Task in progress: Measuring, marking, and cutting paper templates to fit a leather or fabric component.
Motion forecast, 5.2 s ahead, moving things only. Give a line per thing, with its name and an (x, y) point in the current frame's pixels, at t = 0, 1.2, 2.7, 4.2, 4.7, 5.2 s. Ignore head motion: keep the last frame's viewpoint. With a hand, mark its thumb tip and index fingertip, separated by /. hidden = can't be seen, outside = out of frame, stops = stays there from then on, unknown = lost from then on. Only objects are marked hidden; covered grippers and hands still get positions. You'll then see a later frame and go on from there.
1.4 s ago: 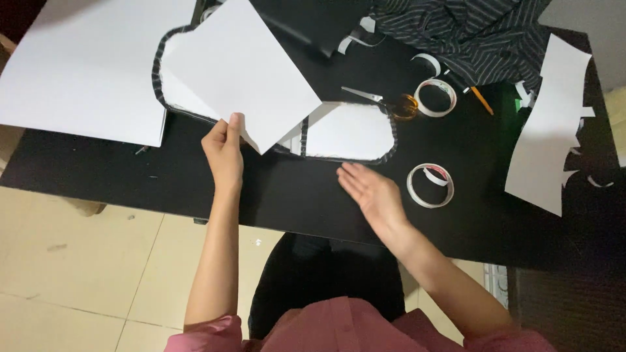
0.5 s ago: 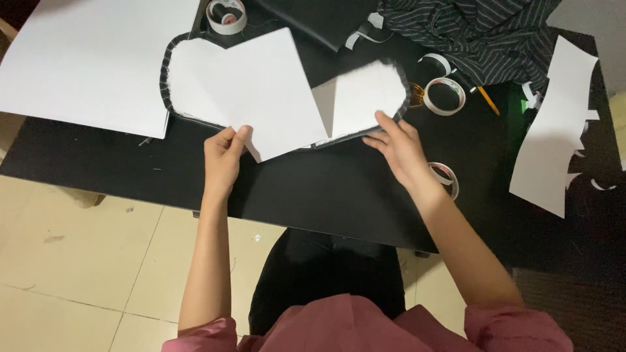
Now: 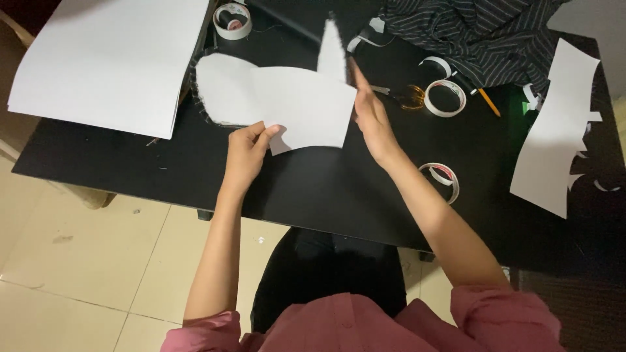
white rectangular paper sheet: (303, 108) (329, 107) (444, 153) (319, 84) (358, 68) (374, 59)
long white panel with striped fabric edging: (284, 112) (316, 81) (323, 103) stops
orange-handled scissors: (401, 96) (401, 96) hidden (451, 85) (483, 60) (449, 93)
left hand: (277, 126)/(253, 146) (298, 111)/(283, 60) (329, 169)/(357, 190) (308, 115)/(302, 126) (333, 83)/(333, 95) (364, 84)/(357, 95)
right hand: (361, 93)/(353, 60) (358, 95)/(363, 82) (450, 161)/(468, 115) (470, 91)/(479, 90) (454, 90)/(452, 84) (407, 108)/(412, 122)

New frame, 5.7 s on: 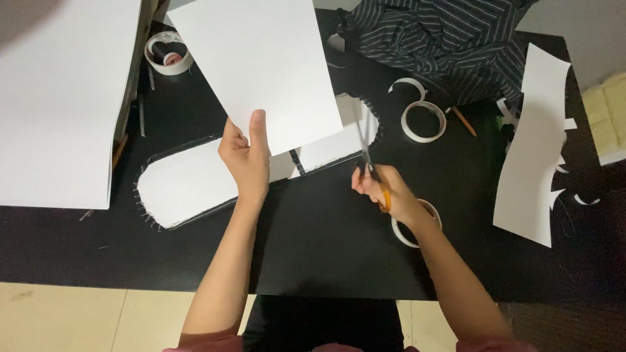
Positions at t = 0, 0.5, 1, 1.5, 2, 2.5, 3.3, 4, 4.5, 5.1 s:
white rectangular paper sheet: (266, 64) (281, 70) (286, 72) (285, 73) (285, 74) (284, 74) (285, 75) (315, 81) stops
left hand: (256, 116)/(262, 125) (268, 119)/(266, 112) (271, 124)/(266, 113) (274, 119)/(273, 116) (274, 118)/(269, 108) (273, 121)/(266, 110) (275, 119)/(267, 106) (297, 125)/(299, 135) (297, 127)/(299, 135) (292, 132)/(295, 136)
right hand: (359, 178)/(355, 186) (346, 180)/(350, 193) (346, 178)/(354, 192) (346, 179)/(354, 194) (344, 178)/(354, 191) (346, 178)/(356, 191) (344, 178)/(361, 200) (354, 168)/(364, 195) stops

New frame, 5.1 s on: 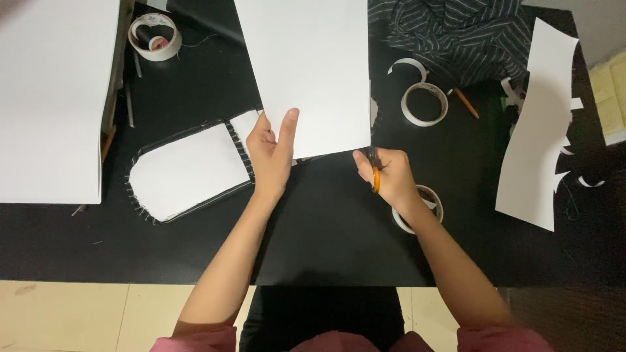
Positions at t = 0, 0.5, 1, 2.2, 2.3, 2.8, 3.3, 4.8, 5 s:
white rectangular paper sheet: (310, 66) (309, 65) (310, 66) (336, 86) (339, 88) (338, 88) (337, 88) (365, 106) (371, 113)
orange-handled scissors: (374, 156) (372, 157) (375, 157) (386, 154) (386, 154) (384, 154) (385, 154) (403, 141) (413, 132)
left hand: (287, 118)/(290, 122) (290, 113)/(294, 117) (287, 117)/(291, 123) (306, 128)/(306, 139) (308, 128)/(309, 140) (306, 129)/(307, 136) (304, 129)/(305, 137) (329, 132)/(329, 137) (342, 132)/(339, 137)
right hand: (354, 155)/(366, 183) (352, 152)/(367, 183) (350, 154)/(366, 187) (360, 151)/(373, 178) (362, 151)/(375, 176) (360, 155)/(376, 178) (363, 154)/(375, 177) (378, 134)/(391, 167) (388, 133)/(398, 164)

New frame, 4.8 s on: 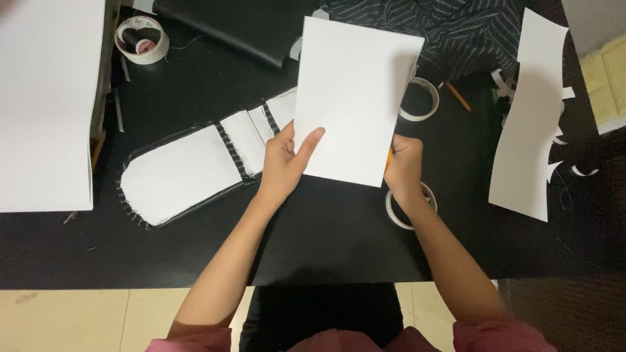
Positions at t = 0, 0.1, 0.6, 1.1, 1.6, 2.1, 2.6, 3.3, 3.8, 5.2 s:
white rectangular paper sheet: (353, 104) (360, 110) (359, 110) (333, 94) (307, 78) (307, 79) (308, 78) (307, 76) (326, 91) (339, 100)
orange-handled scissors: (395, 137) (405, 127) (404, 125) (434, 106) (381, 137) (370, 150) (368, 151) (368, 154) (377, 149) (382, 149)
left hand: (319, 130)/(319, 136) (331, 130)/(329, 135) (329, 131)/(329, 137) (309, 119)/(311, 125) (282, 122)/(284, 130) (286, 120)/(287, 132) (285, 124)/(285, 139) (285, 124)/(286, 138) (300, 131)/(296, 147) (315, 127)/(312, 138)
right hand: (370, 131)/(384, 164) (380, 130)/(391, 160) (379, 130)/(394, 162) (408, 137)/(395, 150) (359, 141)/(364, 162) (348, 154)/(357, 175) (349, 156)/(357, 177) (350, 155)/(361, 180) (352, 151)/(365, 175) (354, 142)/(368, 169)

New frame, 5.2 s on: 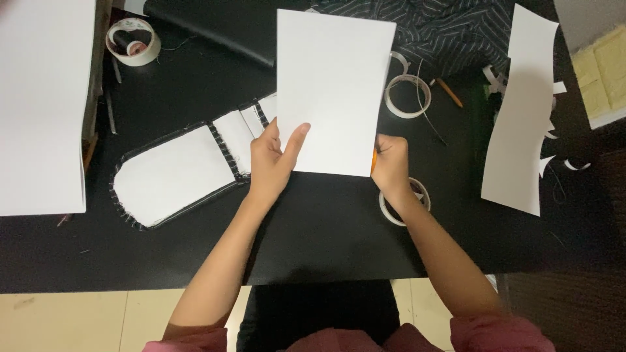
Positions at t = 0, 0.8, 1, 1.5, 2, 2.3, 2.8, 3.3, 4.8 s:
white rectangular paper sheet: (331, 95) (334, 97) (333, 96) (343, 102) (346, 106) (345, 105) (341, 99) (271, 70) (379, 39)
orange-handled scissors: (377, 145) (378, 143) (377, 143) (386, 135) (391, 129) (390, 129) (399, 110) (426, 94) (411, 121)
left hand: (308, 123)/(305, 134) (307, 128)/(303, 144) (308, 128)/(304, 143) (316, 127)/(312, 139) (319, 128)/(316, 134) (319, 127)/(316, 131) (312, 127)/(310, 135) (263, 116)/(253, 103) (176, 194)/(108, 195)
right hand: (348, 138)/(363, 165) (354, 137)/(365, 163) (350, 134)/(363, 161) (361, 131)/(376, 161) (364, 127)/(374, 157) (365, 127)/(375, 158) (378, 116)/(379, 155) (412, 105)/(426, 127) (346, 100)/(350, 115)

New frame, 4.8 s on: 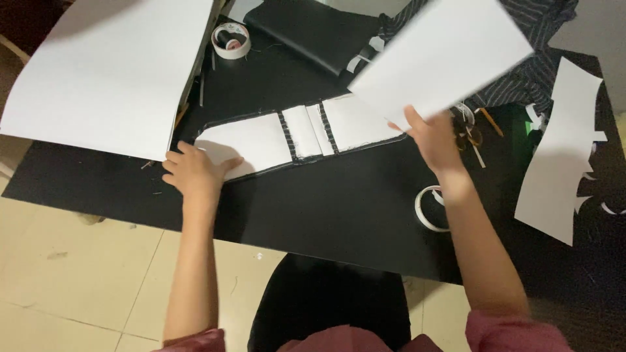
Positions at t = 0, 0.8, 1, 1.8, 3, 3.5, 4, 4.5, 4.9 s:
white rectangular paper sheet: (440, 57) (341, 115) (331, 125) (330, 125) (321, 133) (322, 141) (315, 142) (316, 134) (316, 132)
long white panel with striped fabric edging: (306, 131) (304, 132) (309, 130) (328, 129) (313, 93) (304, 101) (301, 106) (306, 99) (304, 100)
left hand: (238, 163)/(186, 152) (282, 116)/(253, 78) (290, 130)/(290, 104) (309, 108)/(309, 101) (290, 106)/(290, 96) (299, 138)/(262, 89) (285, 145)/(262, 95) (298, 155)/(262, 113) (297, 151)/(262, 111)
right hand: (403, 103)/(403, 117) (345, 155)/(346, 145) (342, 155)/(341, 145) (349, 153)/(346, 139) (366, 65)/(350, 71) (343, 131)/(354, 111) (340, 126)/(344, 99) (337, 136)/(350, 101) (336, 137)/(349, 108)

